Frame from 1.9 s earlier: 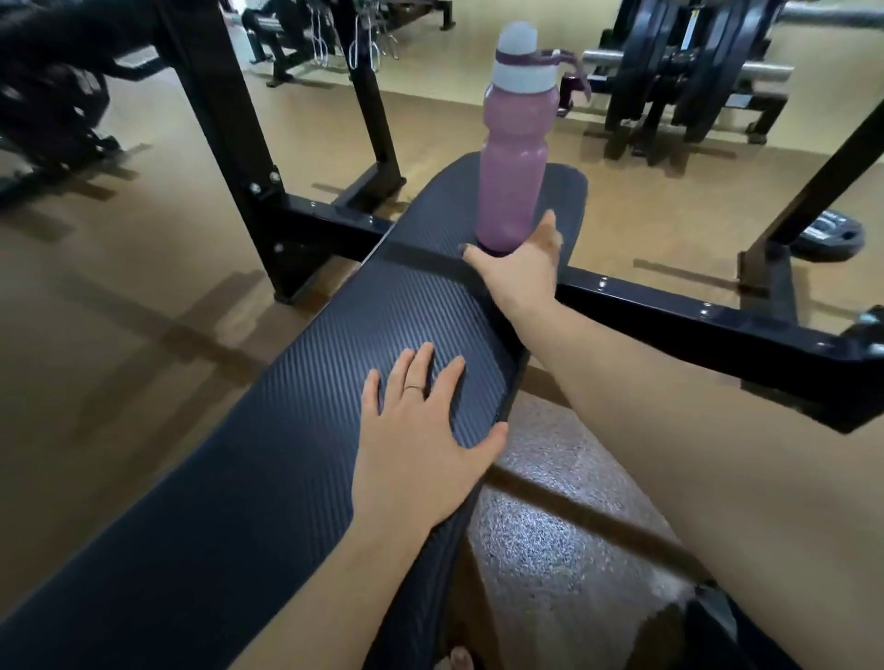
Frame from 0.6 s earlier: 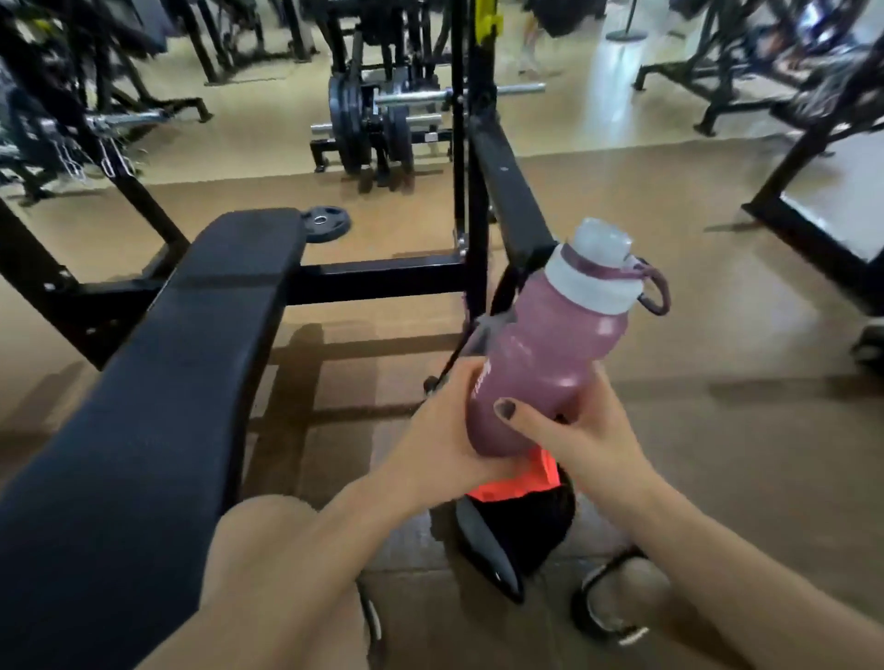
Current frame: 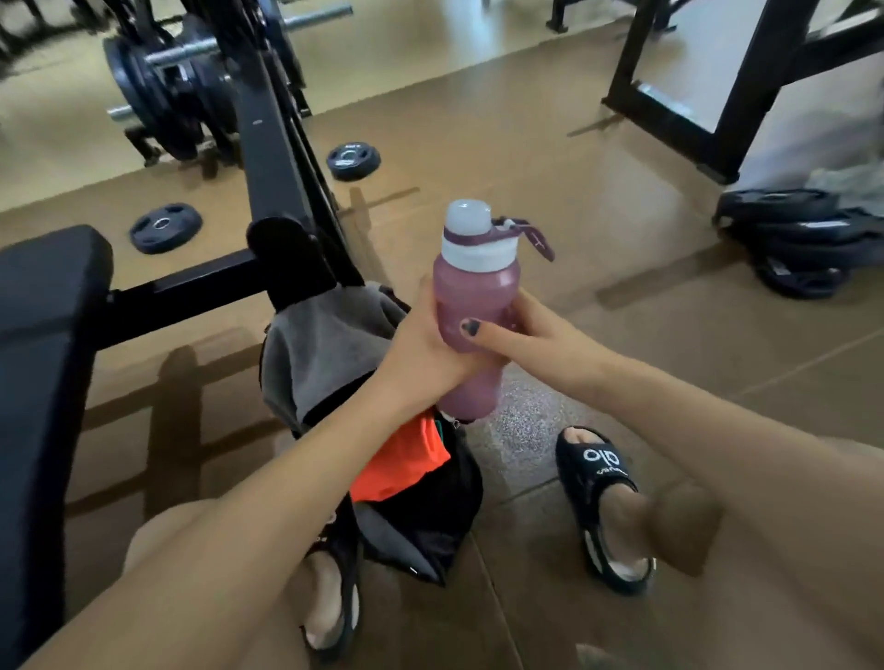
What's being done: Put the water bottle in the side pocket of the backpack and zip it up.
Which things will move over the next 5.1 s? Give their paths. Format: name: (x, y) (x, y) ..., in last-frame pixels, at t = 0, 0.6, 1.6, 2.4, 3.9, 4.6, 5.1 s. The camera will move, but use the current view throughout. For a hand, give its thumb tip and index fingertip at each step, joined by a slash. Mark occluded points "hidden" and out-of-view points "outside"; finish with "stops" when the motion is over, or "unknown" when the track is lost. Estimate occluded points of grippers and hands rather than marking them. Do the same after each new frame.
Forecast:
pink water bottle with white cap: (475, 312) (452, 294) (469, 307) (493, 418) (523, 473) (516, 435) (524, 449)
gray and black backpack: (366, 421) (366, 421) (366, 421) (382, 380) (393, 407) (390, 400) (395, 407)
left hand: (515, 347)/(466, 286) (483, 308)/(447, 251) (494, 325)/(480, 278) (490, 423)/(496, 397) (513, 484)/(529, 428) (504, 467)/(503, 400) (496, 479)/(508, 435)
right hand: (463, 327)/(469, 289) (507, 371)/(467, 345) (457, 416)/(447, 394) (522, 447)/(506, 430) (528, 472)/(543, 472) (524, 475)/(555, 476) (535, 470)/(552, 472)

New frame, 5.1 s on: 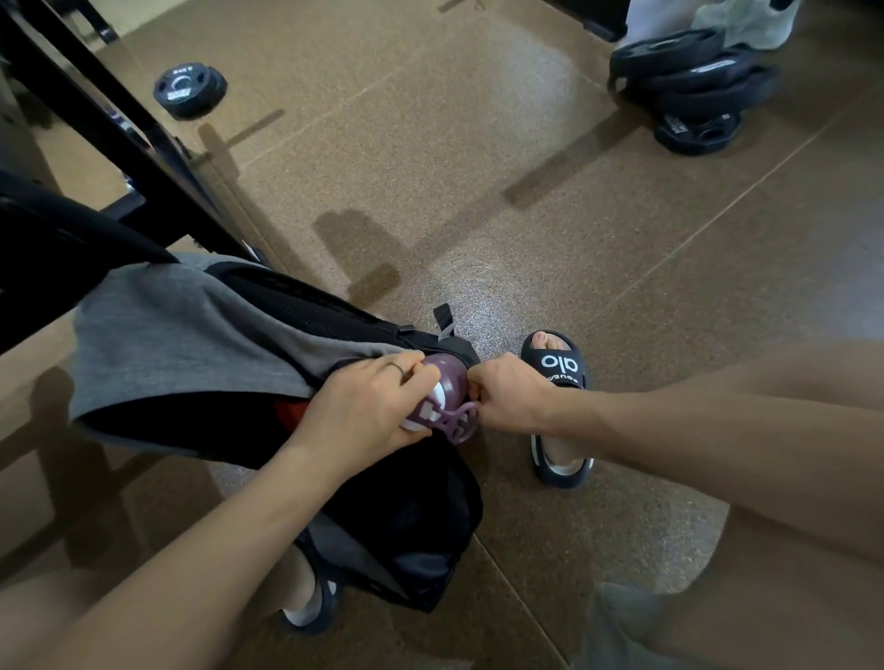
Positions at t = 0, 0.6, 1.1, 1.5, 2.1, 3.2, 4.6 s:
pink water bottle with white cap: (442, 394) (456, 392) (432, 371) (392, 361) (424, 357) stops
gray and black backpack: (269, 394) (264, 395) (250, 381) (226, 385) (240, 397) (247, 402) (277, 421)
left hand: (422, 431)/(422, 383) (427, 378)/(429, 351) (383, 391)/(397, 373) (342, 450)/(355, 409) (322, 431)/(319, 404) (299, 413)/(321, 371) (455, 494)/(440, 444)
right hand: (467, 405)/(483, 404) (473, 394)/(472, 395) (445, 407)/(434, 395) (429, 429)/(419, 420) (381, 449)/(374, 420) (387, 417)/(379, 408) (413, 419)/(418, 434)

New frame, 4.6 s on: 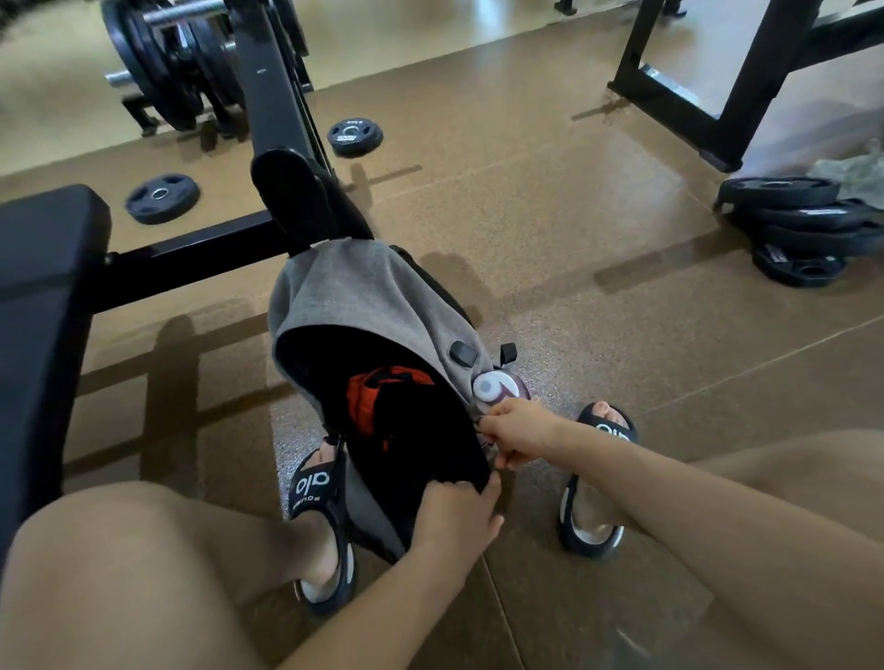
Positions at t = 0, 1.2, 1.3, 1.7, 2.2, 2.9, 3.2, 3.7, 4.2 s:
gray and black backpack: (384, 387) (381, 365) (382, 361) (369, 366) (363, 368) (349, 356) (334, 347) (364, 351) (365, 359)
left hand: (502, 506)/(498, 459) (468, 408)/(440, 392) (446, 388)/(423, 390) (422, 382)/(410, 400) (347, 353)/(345, 378) (251, 374)/(255, 409) (244, 376)/(255, 405) (270, 414)/(283, 422) (292, 469)/(305, 468)
right hand: (485, 425)/(489, 437) (444, 369)/(466, 389) (432, 369)/(455, 392) (447, 404)/(447, 361) (426, 390)/(437, 382) (403, 353)/(389, 322) (301, 379)/(281, 348) (308, 350)/(307, 349) (302, 347)/(305, 347)

